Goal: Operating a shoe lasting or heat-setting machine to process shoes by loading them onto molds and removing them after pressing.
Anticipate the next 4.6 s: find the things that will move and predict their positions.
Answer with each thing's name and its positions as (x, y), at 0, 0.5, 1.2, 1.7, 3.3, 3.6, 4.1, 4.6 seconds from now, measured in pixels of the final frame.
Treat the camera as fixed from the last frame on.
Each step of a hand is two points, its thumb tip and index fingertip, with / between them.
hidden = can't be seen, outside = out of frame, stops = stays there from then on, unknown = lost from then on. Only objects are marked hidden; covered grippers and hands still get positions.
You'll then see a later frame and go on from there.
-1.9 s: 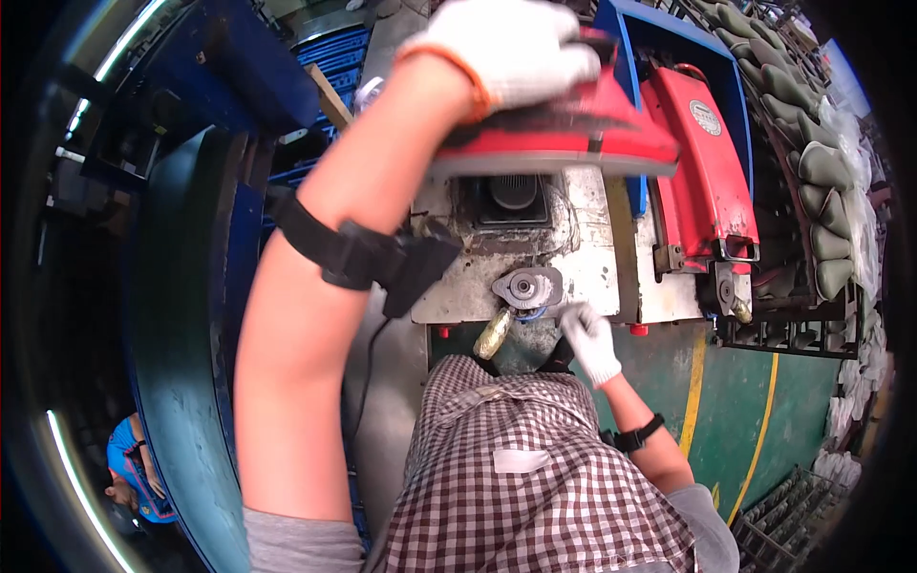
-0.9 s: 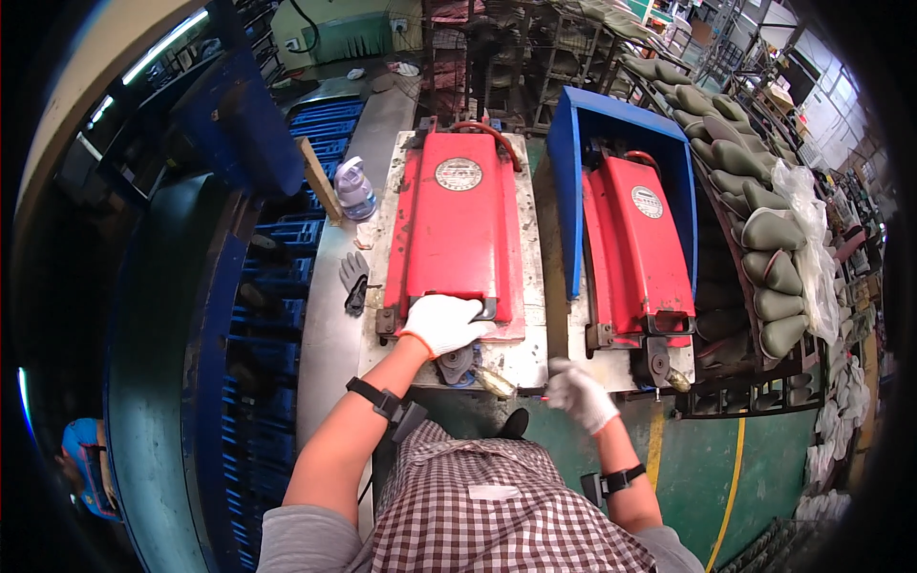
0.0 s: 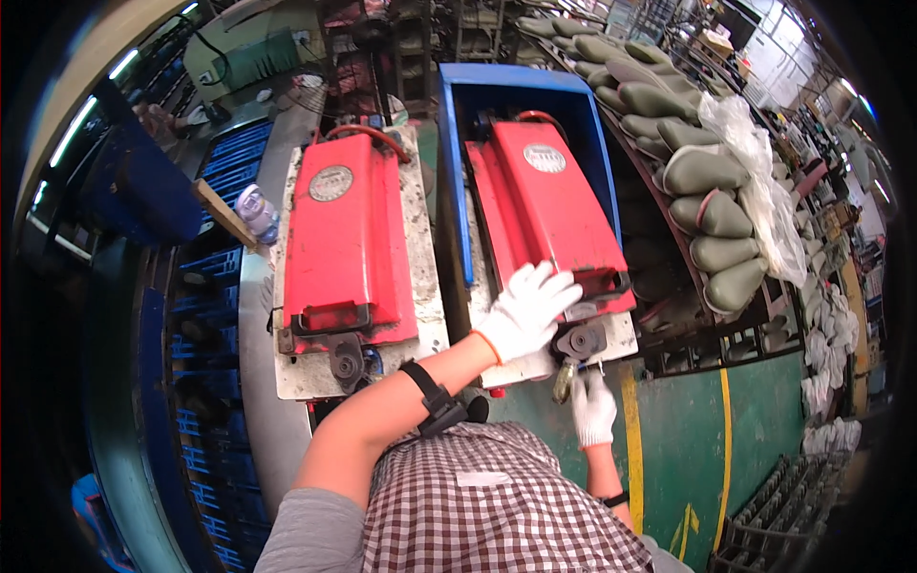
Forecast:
red press lid: (552, 212) (612, 146) (594, 96) stops
black shoe on green last: hidden (540, 251) (451, 325) (334, 384) (290, 440) (290, 437) (287, 442) (294, 440)
left hand: (551, 323)/(577, 286) (591, 172)/(590, 150) (359, 258)/(398, 247) (257, 357)/(271, 341) (238, 420)/(244, 415) (234, 421)/(242, 409) (235, 424)/(244, 414) (246, 419)/(253, 415)
right hand: (572, 379)/(577, 381) (532, 265)/(547, 229) (527, 339)/(487, 322) (414, 372)/(382, 359) (340, 416)/(332, 416) (350, 411)/(338, 418) (342, 417)/(332, 422) (342, 422)/(334, 419)

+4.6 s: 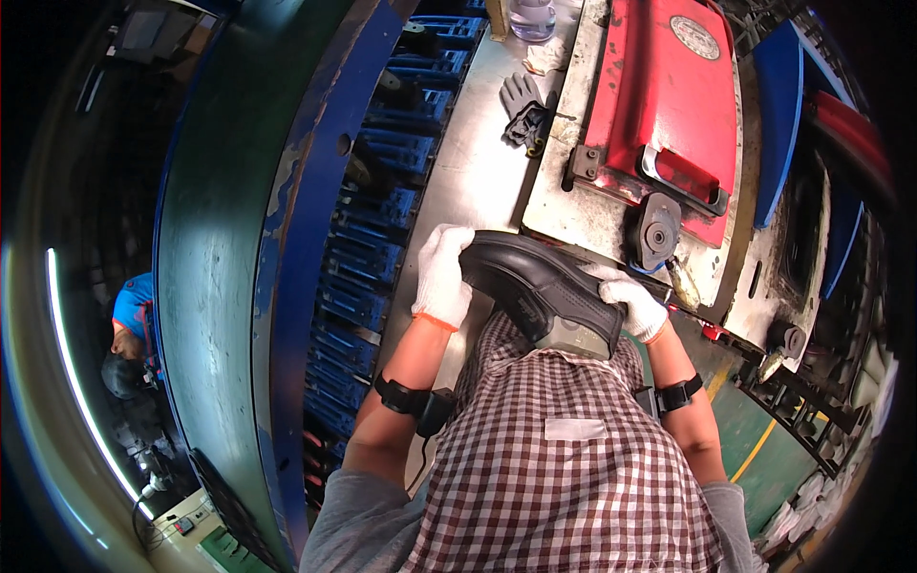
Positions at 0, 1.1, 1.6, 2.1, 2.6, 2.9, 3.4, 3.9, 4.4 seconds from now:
black shoe on green last: (542, 291) (545, 286) (546, 287) (491, 238) (362, 229) (341, 206) (347, 201) (347, 201) hidden
black shoe on green last: hidden hidden hidden hidden hidden hidden (322, 307) (386, 297) (740, 215)
left hand: (459, 231)/(469, 228) (464, 220)/(480, 216) (501, 251)/(489, 217) (464, 252)/(494, 232) (358, 226)/(360, 230) (335, 214)/(317, 223) (296, 297)/(314, 296) (377, 325)/(397, 298) (712, 291)/(682, 191)
right hand: (604, 292)/(570, 276) (611, 290)/(579, 279) (608, 293)/(581, 291) (532, 236)/(509, 233) (667, 259)/(665, 234) (674, 266)/(668, 242) (683, 268)/(675, 245) (666, 261)/(663, 241) (747, 292)/(749, 232)

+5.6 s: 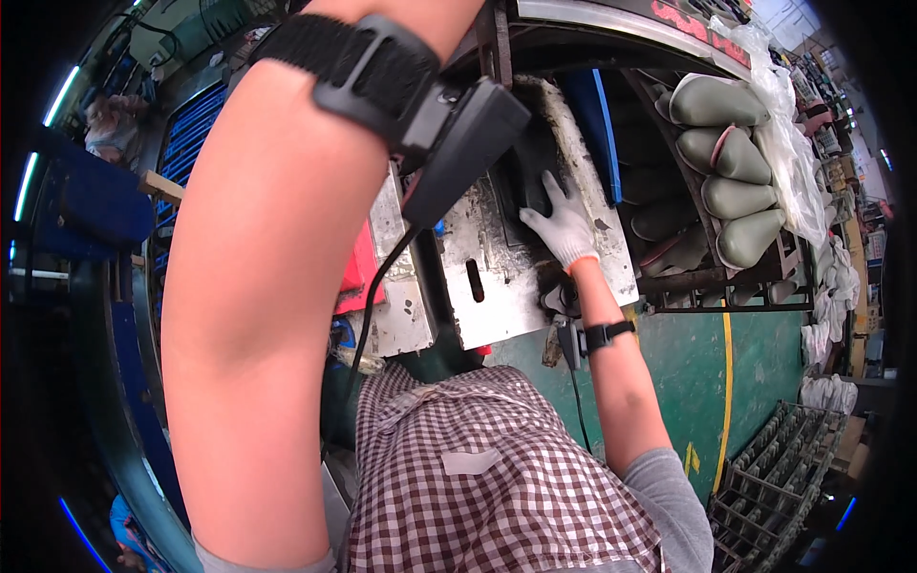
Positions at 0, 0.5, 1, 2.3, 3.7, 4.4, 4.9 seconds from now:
red press lid: (645, 21) (559, 116) (524, 155) (506, 150) stops
left hand: (666, 4)/outside (614, 171)/(640, 117) (539, 275)/(569, 261) (342, 308)/(324, 294) stops
right hand: (529, 211)/(550, 173) (589, 311)/(600, 301) (588, 333)/(559, 337) (344, 359)/(355, 338) stops

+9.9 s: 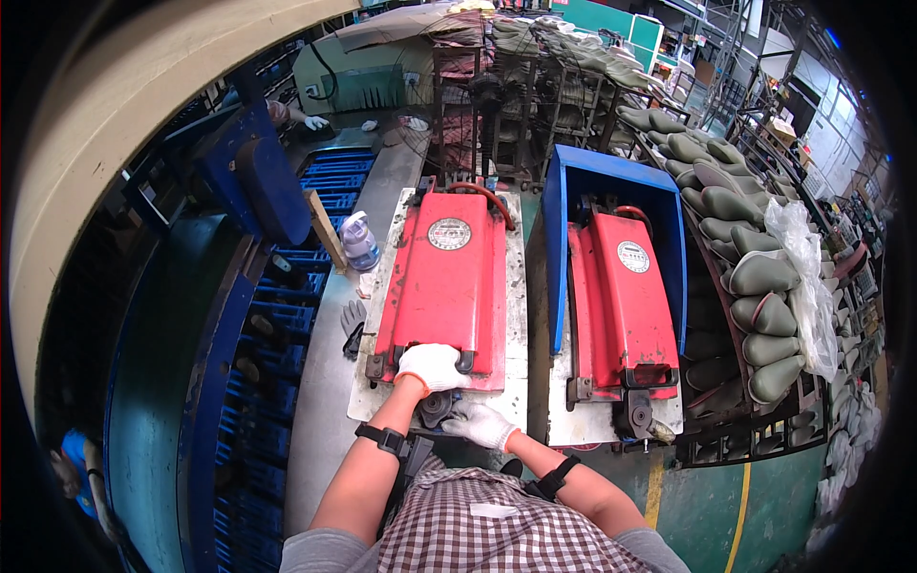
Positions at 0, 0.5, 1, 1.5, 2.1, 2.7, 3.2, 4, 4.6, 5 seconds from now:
red press lid: (447, 284) (447, 284) (446, 286) (441, 273) (442, 231) stops
black shoe on green last: hidden hidden hidden hidden (448, 306) (318, 390) (290, 418) (247, 395) (247, 395) hidden
black shoe on green last: hidden hidden hidden hidden hidden hidden hidden (242, 465) (276, 452) (344, 341)
left hand: (470, 383)/(449, 368) (469, 383)/(449, 368) (467, 382)/(453, 369) (465, 335)/(455, 315) (369, 326)/(361, 285) (318, 412)/(300, 372) (283, 413)/(286, 411) (227, 467)/(232, 476) (268, 473)/(289, 459) (355, 384)/(345, 352)
right hand: (445, 427)/(451, 416) (443, 420)/(448, 426) (419, 453)/(433, 469) (416, 426)/(419, 432) (450, 316)/(471, 289) (396, 412)/(373, 392) (403, 397)/(401, 378) (436, 397)/(437, 392) (422, 405)/(423, 398) (396, 368)/(412, 336)

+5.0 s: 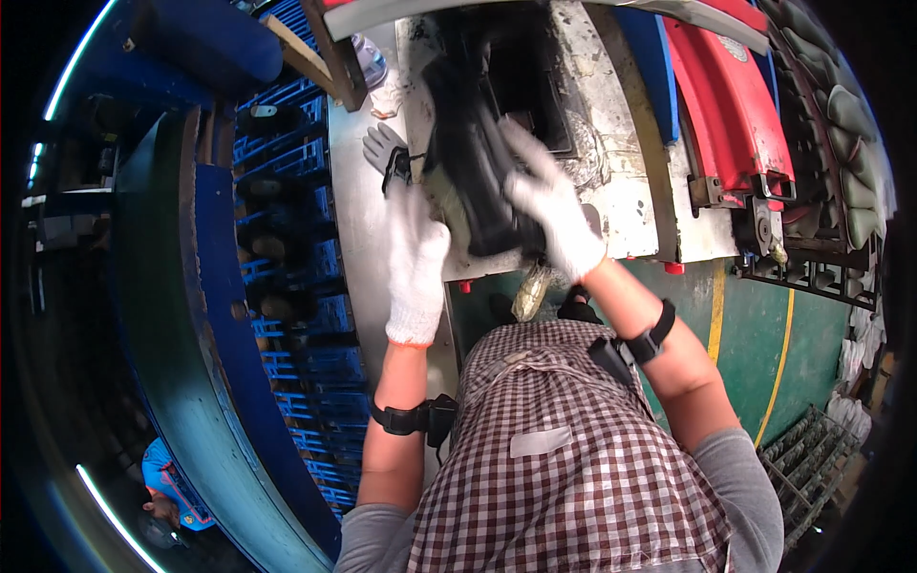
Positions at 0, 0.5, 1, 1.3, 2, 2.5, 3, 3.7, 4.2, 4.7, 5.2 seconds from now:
red press lid: (552, 7) (552, 7) (575, 33) (532, 47) (515, 67) (521, 62) stops
red press lid: (731, 107) (731, 107) (731, 107) (731, 107) (731, 107) (731, 107) (732, 97) (790, 75) (814, 65) (801, 57) (801, 57)
metal latch with brass handle: (762, 229) (762, 229) (762, 229) (762, 229) (762, 229) (752, 228) (763, 232) (782, 235) stops
black shoe on green last: hidden hidden hidden hidden hidden hidden hidden hidden (747, 158) (703, 228) (668, 235)
black shoe on green last: (476, 158) (530, 69) (560, 121) hidden hidden hidden hidden hidden hidden hidden hidden
left hand: (440, 230)/(401, 187) outside outside (613, 162)/(575, 151) (604, 185)/(561, 173) (678, 171)/(679, 156) (746, 218)/(772, 200) (818, 168)/(833, 136) unknown
right hand: (505, 187)/(499, 134) (493, 110)/(504, 68) (612, 232)/(605, 233) (556, 308)/(538, 290) (660, 235)/(643, 235) (765, 224)/(762, 230) (746, 257)/(741, 259) (723, 151)/(728, 136) (768, 167)/(750, 148) (731, 251)/(680, 231) (690, 241)/(640, 247)

